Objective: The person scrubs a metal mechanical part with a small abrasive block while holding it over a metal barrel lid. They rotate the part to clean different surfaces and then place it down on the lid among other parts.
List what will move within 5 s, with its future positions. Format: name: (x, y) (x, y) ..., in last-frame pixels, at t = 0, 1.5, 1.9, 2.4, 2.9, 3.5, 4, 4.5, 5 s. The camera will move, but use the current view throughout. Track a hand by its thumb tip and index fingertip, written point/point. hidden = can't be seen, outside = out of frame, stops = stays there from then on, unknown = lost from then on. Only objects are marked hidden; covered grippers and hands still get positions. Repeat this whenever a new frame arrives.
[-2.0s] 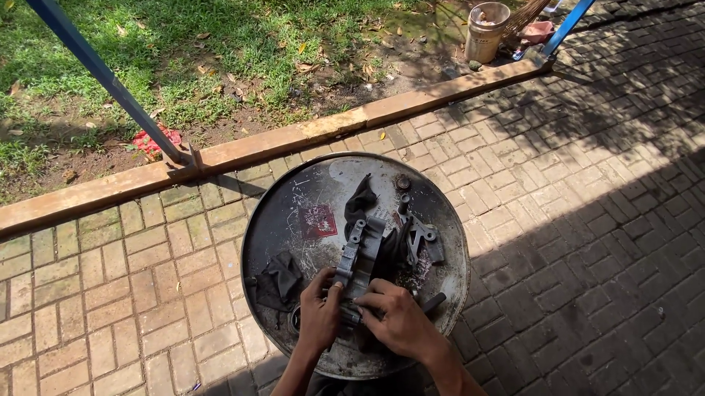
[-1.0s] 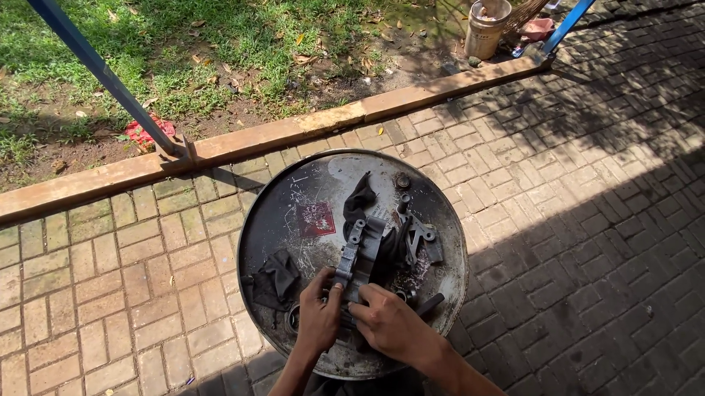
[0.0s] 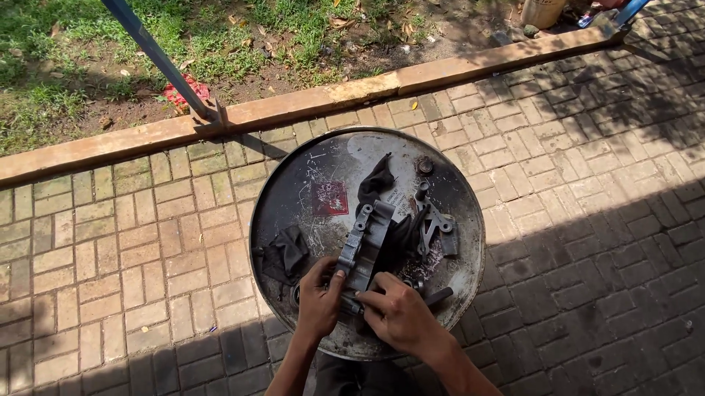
grey metal engine casing: (363, 249) (359, 256) (351, 252) (351, 250) (349, 251) (353, 250) (350, 254) (350, 261) (349, 272)
small abrasive block: (360, 300) (362, 307) (347, 265) hidden hidden hidden hidden (363, 259) (337, 262)
left hand: (341, 270)/(347, 264) (331, 270)/(343, 268) (346, 291)/(337, 262) (344, 290)/(338, 262) (347, 292)/(338, 263) (348, 292)/(338, 261) (347, 293)/(339, 263) (344, 296)/(335, 264) (335, 307)/(333, 275)
right hand: (365, 307)/(355, 295) (360, 309)/(356, 307) (347, 277)/(343, 254) (341, 277)/(337, 262) (339, 278)/(334, 265) (340, 278)/(334, 266) (346, 277)/(339, 263) (361, 266)/(359, 249) (354, 263)/(336, 259)

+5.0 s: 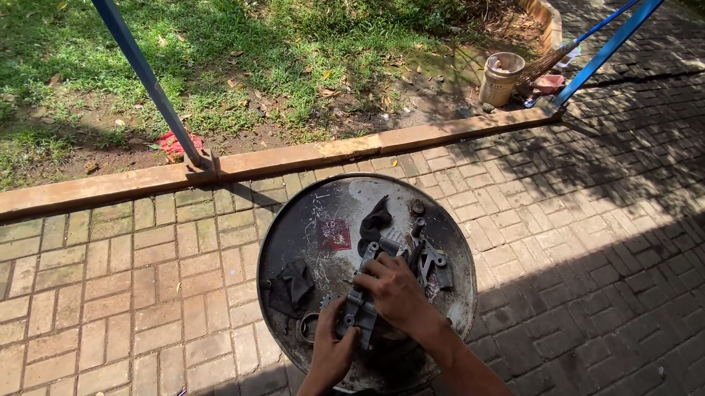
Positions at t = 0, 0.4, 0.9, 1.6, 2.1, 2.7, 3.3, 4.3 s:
grey metal engine casing: (365, 295) (367, 286) (368, 287) (371, 274) (374, 270) (373, 278) (367, 281) (370, 272)
long dark flat file: (444, 324) (444, 324) (444, 324) (444, 324) (432, 343) (392, 250) (367, 267) (401, 239)
small abrasive block: (357, 283) (361, 275) (365, 265) (442, 319) hidden hidden hidden hidden
left hand: (353, 328)/(349, 299) (359, 319)/(353, 292) (363, 307)/(356, 283) (363, 302)/(354, 278) (374, 297)/(357, 279) (371, 292)/(363, 285) (371, 290)/(367, 283) (364, 288)/(361, 285)
right hand: (373, 283)/(355, 280) (360, 291)/(360, 288) (367, 269)/(366, 262) (438, 324)/(434, 305) (451, 356)/(445, 329) (395, 227)/(384, 253) (374, 245)/(379, 268) (412, 226)/(415, 248)

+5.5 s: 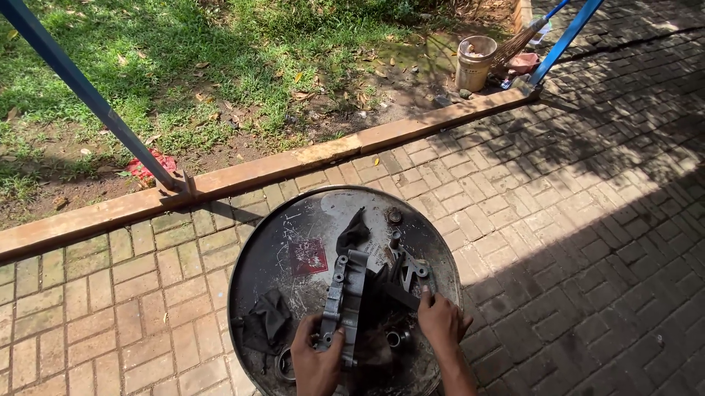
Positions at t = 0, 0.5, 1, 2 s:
grey metal engine casing: (345, 306) (348, 300) (349, 309) (313, 323)
long dark flat file: (412, 301) (474, 318) stops
left hand: (340, 328)/(334, 322) (342, 330)/(336, 326) (343, 330)/(335, 319) (284, 353)/(294, 363)
right hand: (423, 288)/(426, 308) (385, 368)/(386, 360) unknown

